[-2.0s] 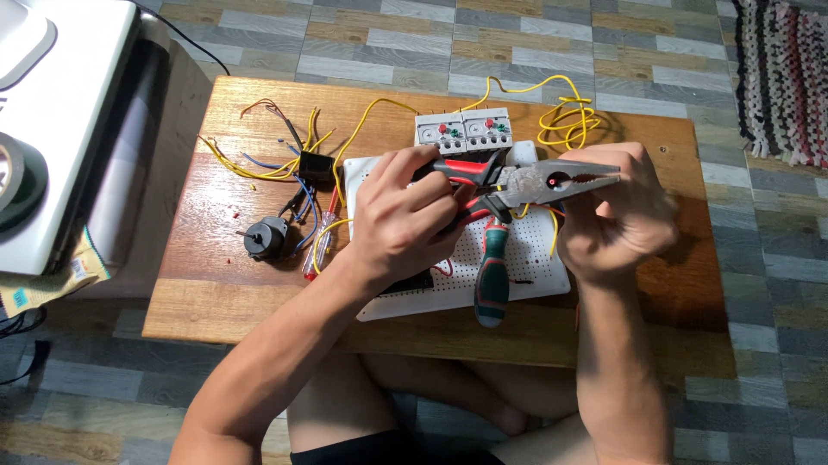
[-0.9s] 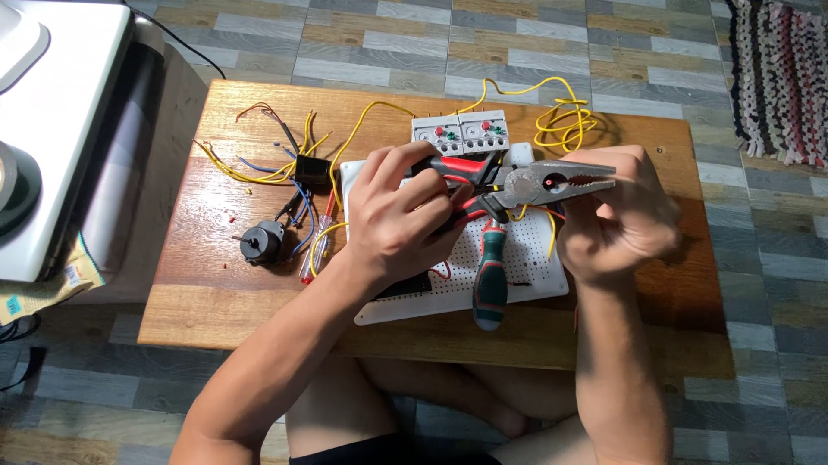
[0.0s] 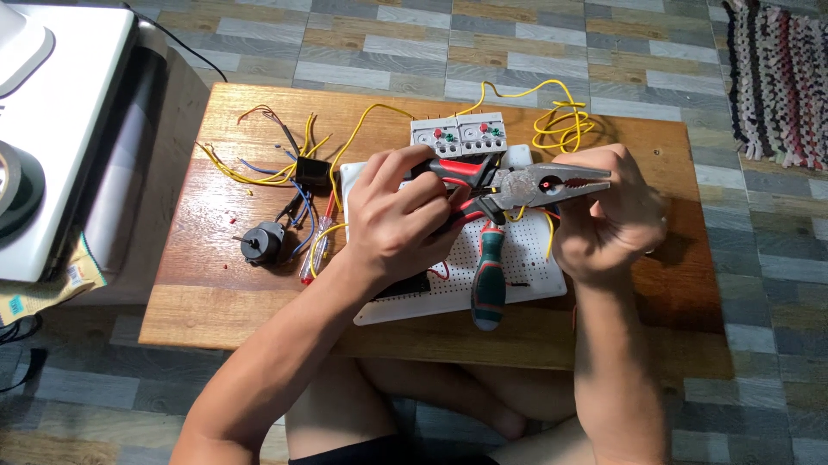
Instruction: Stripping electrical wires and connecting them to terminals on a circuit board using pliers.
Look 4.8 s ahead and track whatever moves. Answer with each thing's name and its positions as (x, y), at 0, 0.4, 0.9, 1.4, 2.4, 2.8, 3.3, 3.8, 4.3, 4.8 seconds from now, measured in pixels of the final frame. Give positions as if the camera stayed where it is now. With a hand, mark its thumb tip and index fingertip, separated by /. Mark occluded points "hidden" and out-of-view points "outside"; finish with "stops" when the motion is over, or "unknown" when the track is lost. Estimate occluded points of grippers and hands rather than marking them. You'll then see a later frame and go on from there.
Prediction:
red and black pliers: (499, 189) (500, 187) (499, 188) (496, 189) (497, 189) (498, 189) (500, 190) (497, 181) (442, 135) (469, 152)
short red wire: (546, 186) (548, 184) (546, 185) (543, 188) (545, 184) (545, 186) (549, 184) (546, 175) (541, 187) (537, 152)
left hand: (465, 187)/(444, 215) (462, 187)/(446, 215) (462, 183)/(443, 213) (459, 187)/(441, 215) (461, 187)/(441, 218) (461, 188)/(442, 218) (463, 197)/(448, 214) (466, 200)/(445, 213) (427, 165)/(402, 190) (456, 182)/(426, 205)
right hand: (562, 163)/(548, 181) (559, 168)/(548, 182) (563, 171)/(550, 176) (552, 231)/(543, 173) (556, 172)/(552, 184) (561, 175)/(549, 183) (559, 166)/(549, 177) (566, 179)/(555, 187) (549, 174)/(540, 168) (539, 179)/(533, 161)

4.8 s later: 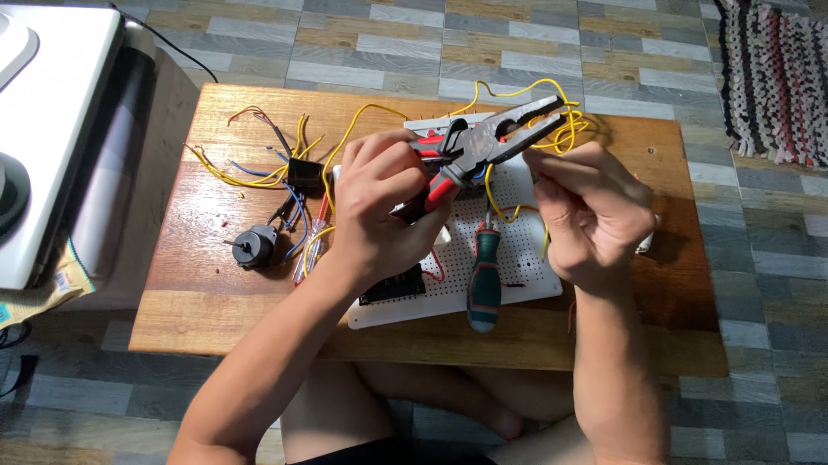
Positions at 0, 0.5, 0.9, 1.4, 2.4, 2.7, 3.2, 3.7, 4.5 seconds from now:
red and black pliers: (463, 151) (430, 123) (461, 156) (410, 127) (249, 151) (258, 158) (258, 179) stops
short red wire: (533, 151) (555, 177) (550, 174) (532, 181) (497, 194) (495, 193) (482, 185) (461, 201) (458, 202)
left hand: (451, 181)/(421, 206) (421, 193)/(404, 217) (453, 219)/(428, 241) (413, 175)/(408, 182) (247, 183)/(216, 173) (246, 207)/(233, 189) (451, 178)/(455, 193) (432, 205)/(448, 209) (446, 214)/(449, 214)
right hand: (534, 178)/(529, 160) (561, 186)/(536, 172) (550, 187)/(533, 169) (519, 178)/(506, 177) (502, 195)/(491, 186) (501, 192)/(487, 186) (490, 184)/(489, 188) (487, 222)/(465, 203) (474, 205)/(464, 200)

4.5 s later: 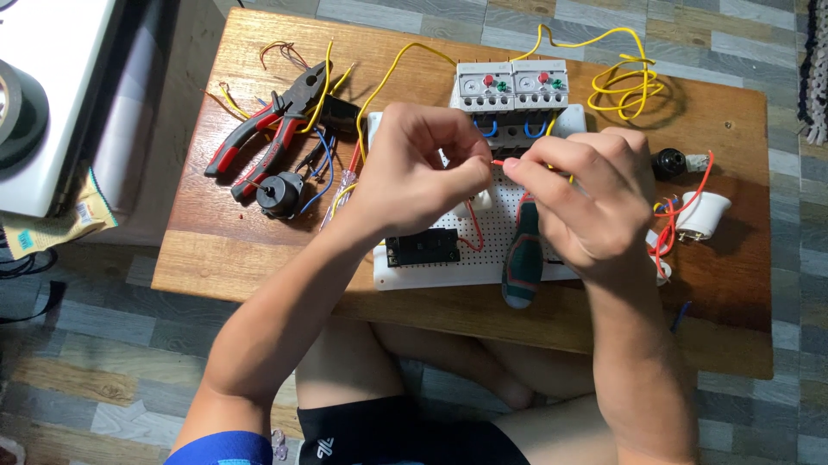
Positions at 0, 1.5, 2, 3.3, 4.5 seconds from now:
short red wire: (498, 163) (506, 166) (516, 178) (515, 176) (531, 134)
left hand: (484, 175)/(486, 176) (489, 177)/(491, 172) (491, 193)/(491, 183) (496, 189)/(501, 184) (489, 147)/(493, 135)
right hand: (516, 168)/(506, 161) (508, 158)/(516, 156) (514, 161)/(524, 166) (515, 159)/(522, 169) (573, 126)/(622, 60)

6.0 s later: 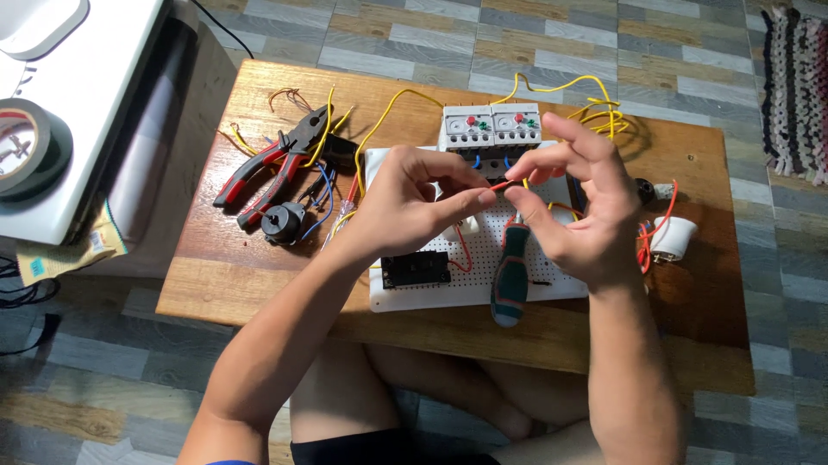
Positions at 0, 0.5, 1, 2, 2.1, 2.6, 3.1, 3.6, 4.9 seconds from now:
short red wire: (502, 186) (502, 189) (496, 185) (498, 190) (497, 189) (496, 181) (500, 187) (496, 186) (504, 232)
left hand: (490, 201)/(487, 203) (492, 203)/(485, 207) (486, 199)/(476, 207) (491, 204)/(497, 206) (491, 205)/(498, 208) (487, 200)/(494, 199) (494, 201)/(500, 199) (492, 201)/(500, 200) (493, 193)/(507, 206)
right hand: (509, 195)/(548, 121) (517, 190)/(551, 130) (502, 189)/(548, 136) (513, 178)/(527, 147) (510, 179)/(523, 149) (508, 187)/(546, 128) (507, 185)/(544, 138) (508, 192)/(540, 139) (499, 182)/(521, 148)

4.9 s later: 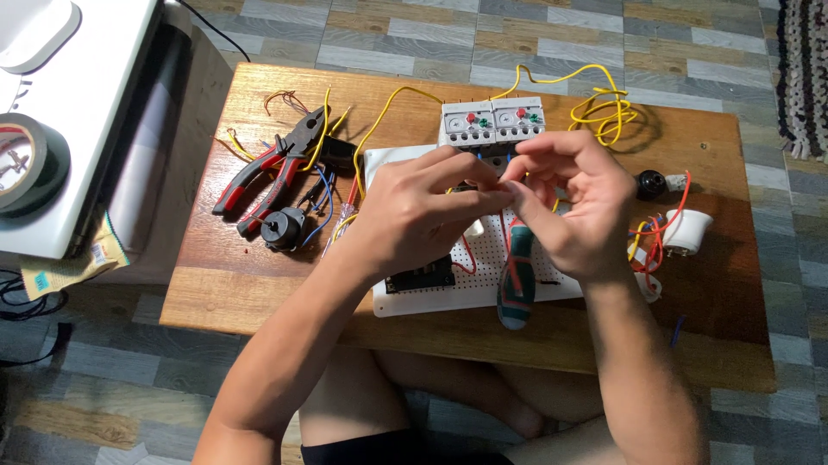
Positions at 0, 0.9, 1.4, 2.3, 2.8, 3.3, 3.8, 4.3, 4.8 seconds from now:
short red wire: (506, 232) (502, 166) (511, 168) (501, 148) (503, 150) (501, 156) stops
white square switch box: (471, 227) (466, 227) (482, 221) (507, 219) stops
left hand: (494, 193)/(508, 206) (467, 202)/(476, 199) (475, 206)/(485, 205) (494, 230)/(461, 204) (494, 237)/(455, 206) (491, 240)/(451, 209) stops
right hand: (500, 180)/(522, 144) (499, 243)/(495, 232) (496, 242)/(492, 245) (509, 242)/(510, 256) (517, 223)/(511, 228) (513, 228)/(513, 231) (508, 230)/(509, 230) stops

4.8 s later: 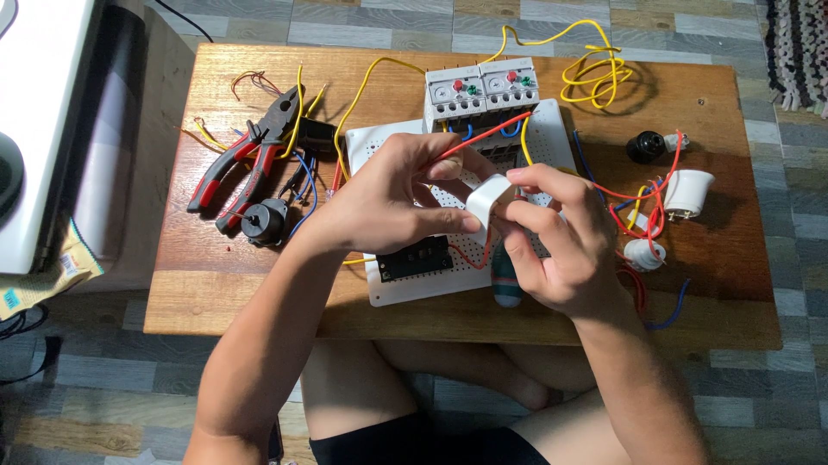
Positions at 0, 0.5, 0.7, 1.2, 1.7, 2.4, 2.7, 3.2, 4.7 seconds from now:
short red wire: (481, 136) (479, 136) (479, 138) (464, 98) (452, 123) (434, 161) (446, 199) (430, 191) (490, 190)
white square switch box: (490, 203) (490, 207) (491, 215) (482, 219) (482, 223) (482, 224) (478, 232) stops
left hand: (482, 226)/(434, 198) (477, 222)/(430, 195) (483, 227)/(432, 195) (429, 144)/(430, 174) (456, 181)/(458, 181) (447, 209)/(455, 191) (474, 226)/(473, 219) (463, 229)/(457, 221) (470, 222)/(477, 206)
right hand: (498, 214)/(497, 215) (486, 242)/(502, 194) (481, 229)/(498, 182) (471, 246)/(483, 190) (473, 246)/(486, 189) (472, 253)/(486, 190) (476, 257)/(482, 198) (474, 260)/(482, 198) (469, 256)/(478, 200)

